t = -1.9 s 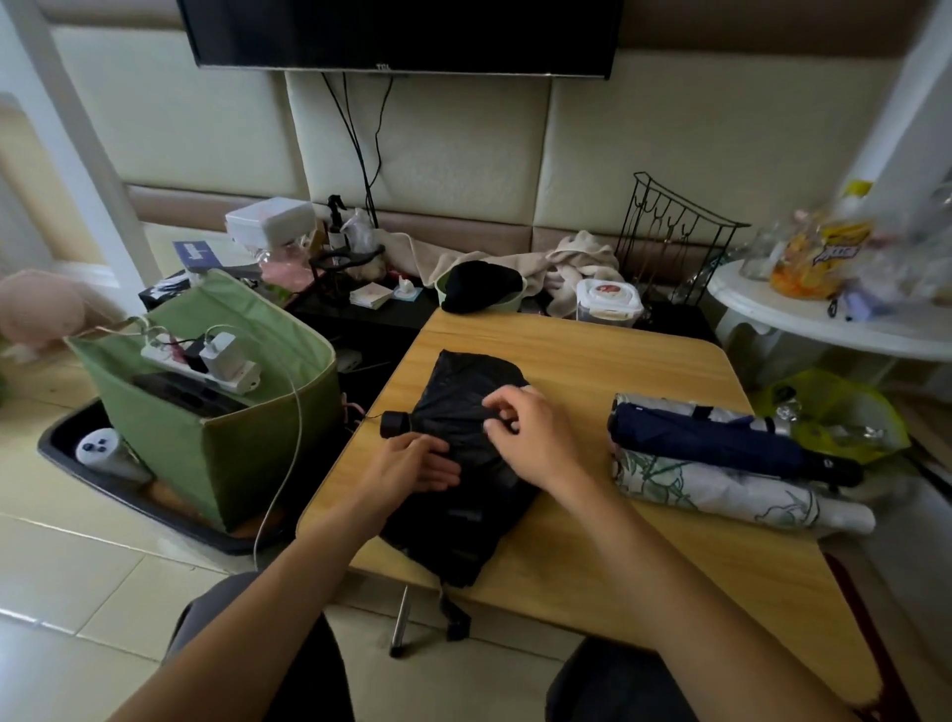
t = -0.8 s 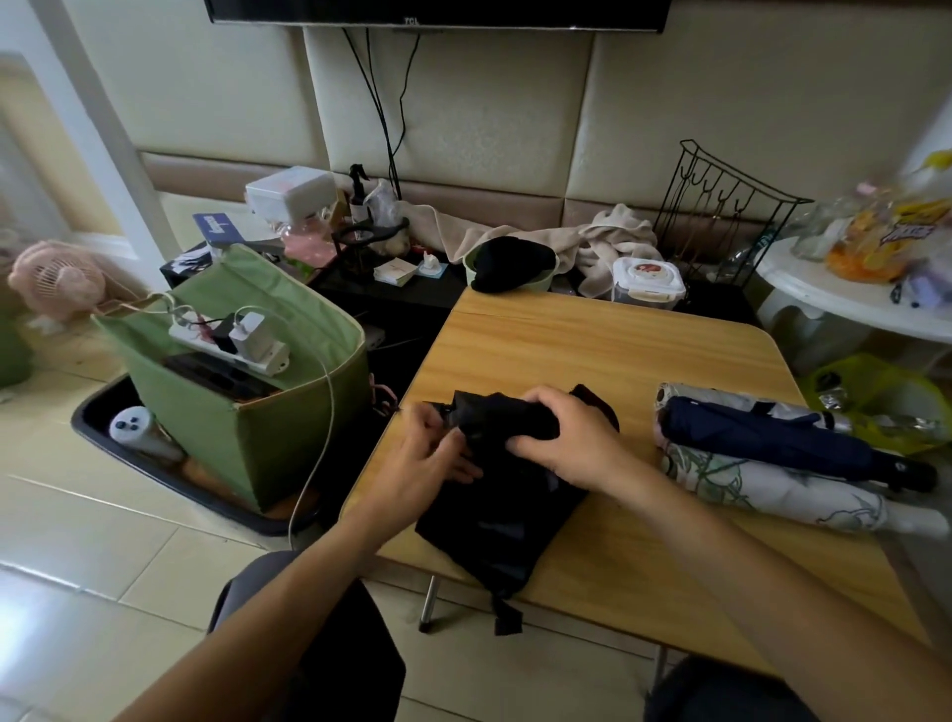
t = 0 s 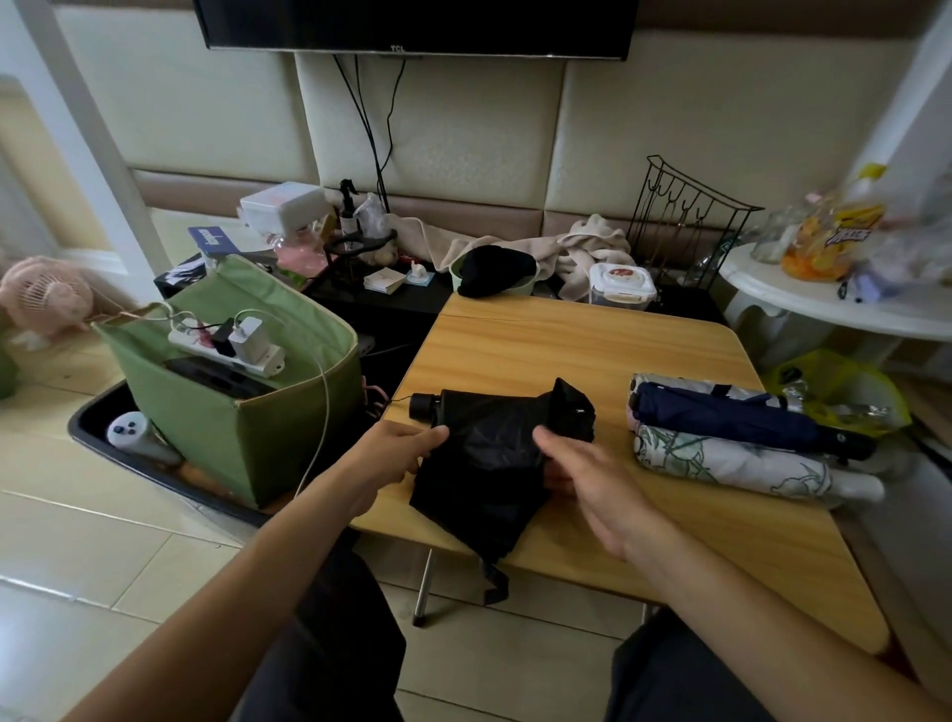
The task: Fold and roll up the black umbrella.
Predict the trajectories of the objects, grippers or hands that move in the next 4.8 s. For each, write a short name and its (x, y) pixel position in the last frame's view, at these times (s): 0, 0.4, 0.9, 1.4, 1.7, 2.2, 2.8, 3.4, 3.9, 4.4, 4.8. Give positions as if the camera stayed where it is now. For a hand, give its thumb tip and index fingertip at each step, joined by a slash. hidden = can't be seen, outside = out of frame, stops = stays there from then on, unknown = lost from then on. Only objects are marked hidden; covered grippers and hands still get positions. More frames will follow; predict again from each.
black folding umbrella: (494, 444) (494, 448) (505, 438) (503, 434) (503, 435) (496, 447) (490, 447) (495, 444) (502, 432) (509, 430) (515, 419)
left hand: (446, 427)/(445, 447) (451, 442)/(424, 421) (478, 456)/(479, 406) (476, 454)/(473, 403) (475, 463)/(474, 405) (477, 488)/(473, 417) (476, 398)/(473, 389) (481, 447)/(482, 423) (497, 440)/(490, 408) (509, 435)/(493, 422) (514, 432)/(482, 400)
right hand: (531, 433)/(520, 447) (511, 491)/(517, 507) (579, 395)/(570, 369) (593, 407)/(588, 409) (587, 375)/(579, 388) (492, 400)/(506, 386) (488, 437)/(511, 403) (492, 449)/(518, 415) (508, 434)/(518, 405) (523, 440)/(520, 409) (532, 432)/(530, 410)

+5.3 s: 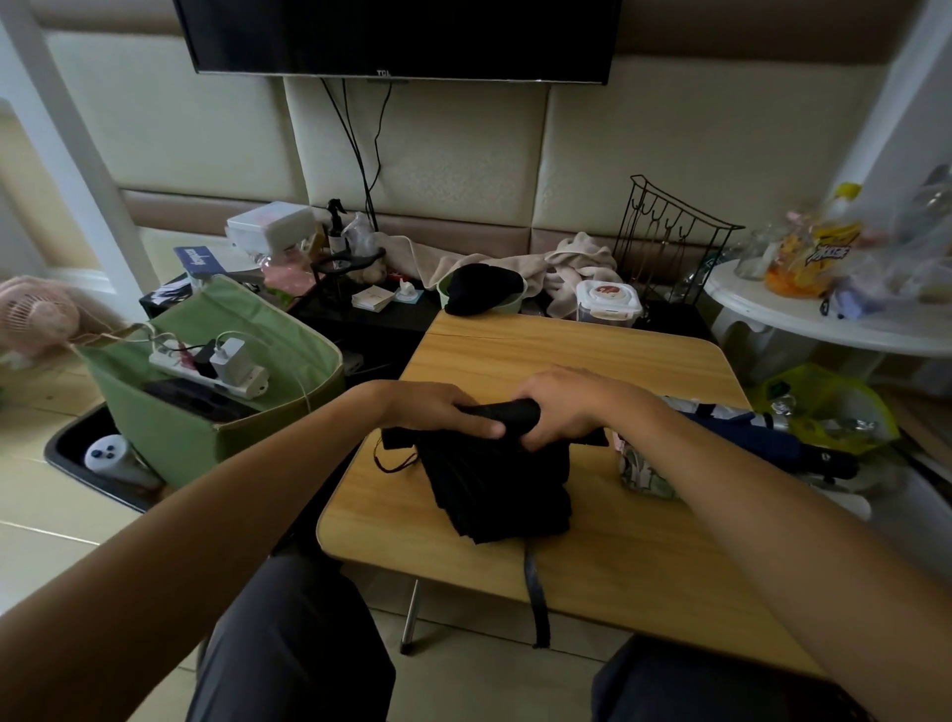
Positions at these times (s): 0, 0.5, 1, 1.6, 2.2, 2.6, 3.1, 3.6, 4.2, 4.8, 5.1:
black folding umbrella: (498, 444) (499, 443) (489, 442) (489, 429) (501, 422) (490, 426) (486, 431) (492, 425) (493, 432) (462, 415) (461, 414)
left hand: (502, 434)/(485, 442) (484, 475)/(484, 437) (496, 442)/(470, 446) (466, 454)/(457, 426) (510, 438)/(475, 408) (456, 444)/(460, 424) (471, 458)/(470, 450) (468, 445)/(465, 414) (475, 470)/(473, 425) (479, 439)/(465, 446) (483, 434)/(466, 447)
right hand: (522, 445)/(521, 426) (515, 454)/(526, 438) (515, 452)/(508, 425) (502, 447)/(503, 400) (534, 440)/(529, 417) (503, 454)/(501, 410) (505, 455)/(505, 413) (507, 451)/(507, 425) (518, 461)/(529, 445) (495, 385)/(506, 372) (472, 395)/(484, 409)

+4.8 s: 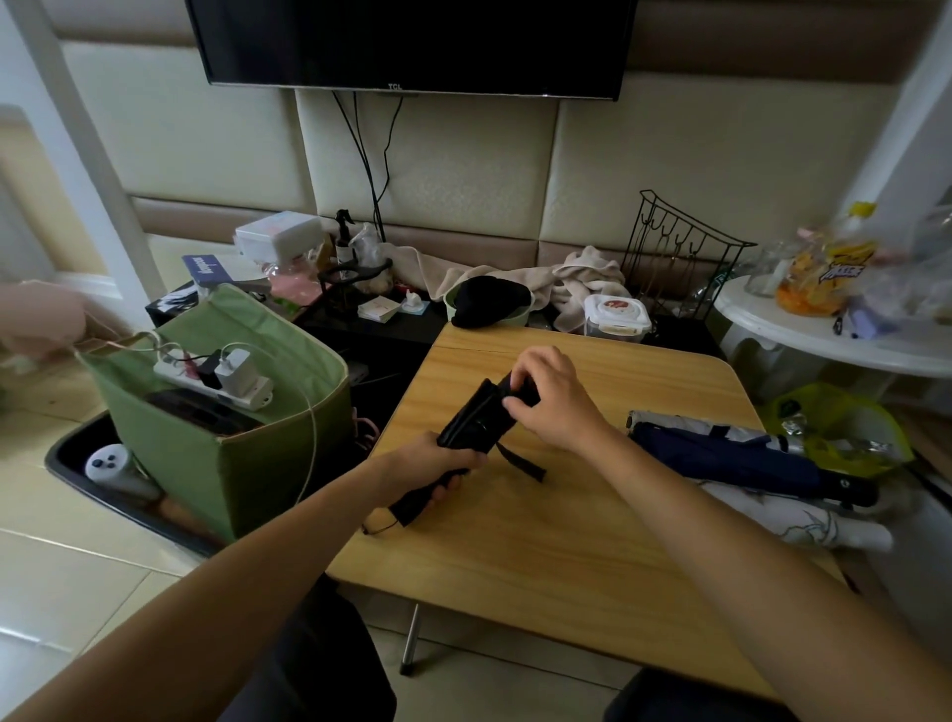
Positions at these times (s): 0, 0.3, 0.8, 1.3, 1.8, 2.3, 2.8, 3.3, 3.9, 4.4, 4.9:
black folding umbrella: (470, 433) (469, 432) (469, 435) (467, 436) (469, 440) (474, 438) (472, 447) (471, 461) (465, 445) (463, 448) (460, 454)
left hand: (488, 458)/(473, 465) (491, 453)/(473, 466) (491, 459)/(472, 471) (489, 461)/(471, 473) (460, 414)/(471, 470) (496, 458)/(471, 476) (489, 439)/(482, 479) (459, 424)/(467, 483) (443, 406)/(431, 439) (448, 398)/(431, 438) (477, 433)/(460, 388)
right hand: (504, 403)/(516, 390) (481, 412)/(492, 428) (488, 419)/(492, 433) (482, 418)/(482, 426) (479, 414)/(482, 427) (482, 389)/(477, 401) (523, 373)/(520, 395) (507, 404)/(519, 407) (504, 455)/(526, 424) (504, 433)/(516, 413) (495, 459)/(488, 428)

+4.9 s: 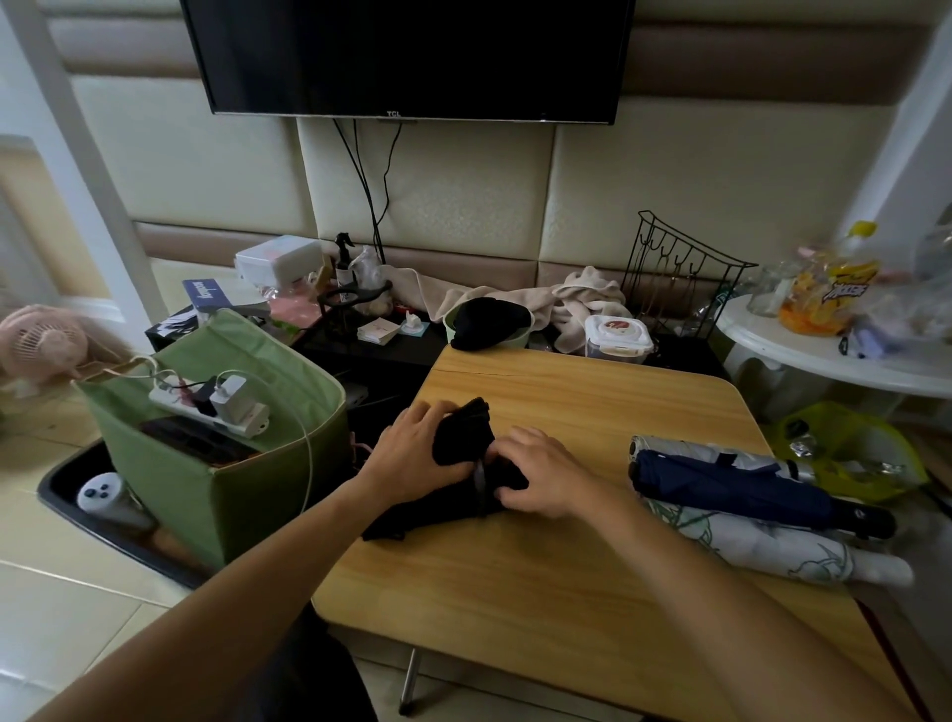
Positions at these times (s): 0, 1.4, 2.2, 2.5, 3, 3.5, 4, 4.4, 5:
black folding umbrella: (458, 484) (456, 491) (440, 488) (454, 483) (468, 484) (488, 473) (488, 494) (490, 486) (485, 470)
left hand: (475, 463)/(458, 414) (456, 452)/(450, 428) (428, 407)/(423, 397) (483, 476)/(476, 469) (467, 521)/(453, 499) (474, 476)/(468, 469) (486, 472)/(475, 484) (482, 462)/(475, 450) (481, 465)/(468, 451)
right hand: (494, 489)/(487, 456) (473, 503)/(486, 474) (478, 513)/(486, 482) (477, 516)/(474, 476) (482, 526)/(484, 481) (510, 481)/(500, 453) (500, 473)/(503, 457) (503, 486)/(506, 457) (491, 475)/(503, 436)

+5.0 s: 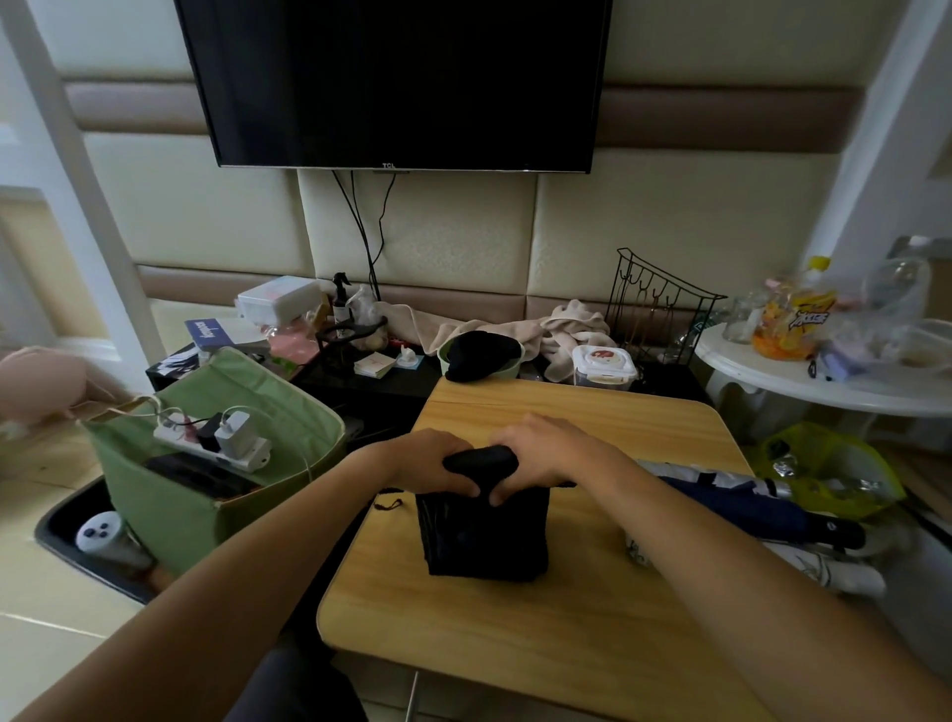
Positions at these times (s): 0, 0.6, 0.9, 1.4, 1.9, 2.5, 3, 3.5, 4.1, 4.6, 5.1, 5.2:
black folding umbrella: (482, 494) (485, 495) (478, 501) (486, 498) (486, 504) (493, 494) (493, 474) (491, 487) (466, 469) (468, 476) (429, 468) (438, 468)
left hand: (478, 490)/(465, 477) (473, 501)/(463, 484) (469, 501)/(468, 496) (486, 500)/(467, 493) (471, 506)/(463, 488) (487, 507)/(479, 492) (480, 471)/(488, 444) (487, 510)/(478, 487) (484, 478)/(477, 493) (484, 479)/(480, 505) (445, 472)/(434, 465) (449, 476)/(440, 462)
right hand: (488, 499)/(498, 462) (499, 509)/(509, 480) (494, 510)/(502, 480) (496, 515)/(499, 494) (504, 523)/(505, 499) (518, 509)/(522, 482) (491, 511)/(474, 450) (513, 509)/(510, 489) (491, 455)/(488, 464) (509, 411)/(461, 458) (488, 461)/(496, 486) (480, 450)/(493, 476)

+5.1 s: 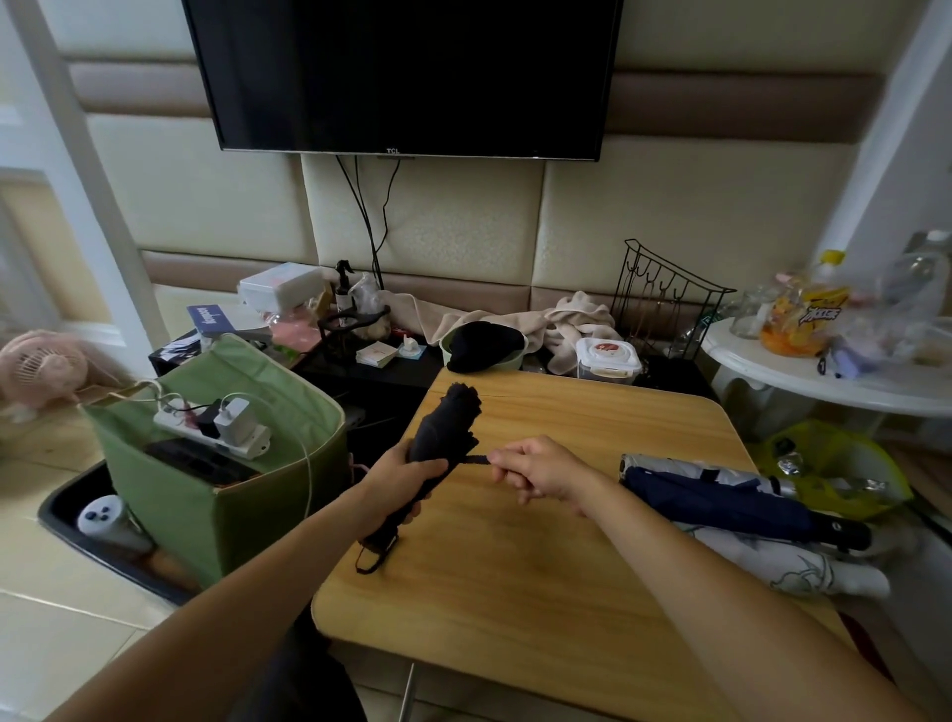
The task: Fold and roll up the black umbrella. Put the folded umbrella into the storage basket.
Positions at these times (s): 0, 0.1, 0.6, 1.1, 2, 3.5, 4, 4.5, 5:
black folding umbrella: (427, 459) (436, 459) (481, 473) (490, 511) (463, 484) (464, 460) (488, 465) (520, 448) (674, 422)
left hand: (444, 463)/(432, 456) (448, 468)/(439, 453) (497, 485)/(479, 439) (497, 501)/(463, 506) (463, 455)/(469, 508) (500, 487)/(471, 463) (499, 498)/(487, 462) (468, 456)/(489, 448) (553, 502)/(571, 491)
right hand: (487, 453)/(495, 478) (479, 441)/(491, 468) (478, 432)/(485, 448) (475, 439)/(470, 465) (525, 424)/(484, 473) (470, 444)/(468, 453) (466, 442)/(489, 451) (489, 440)/(505, 451) (631, 448)/(640, 417)

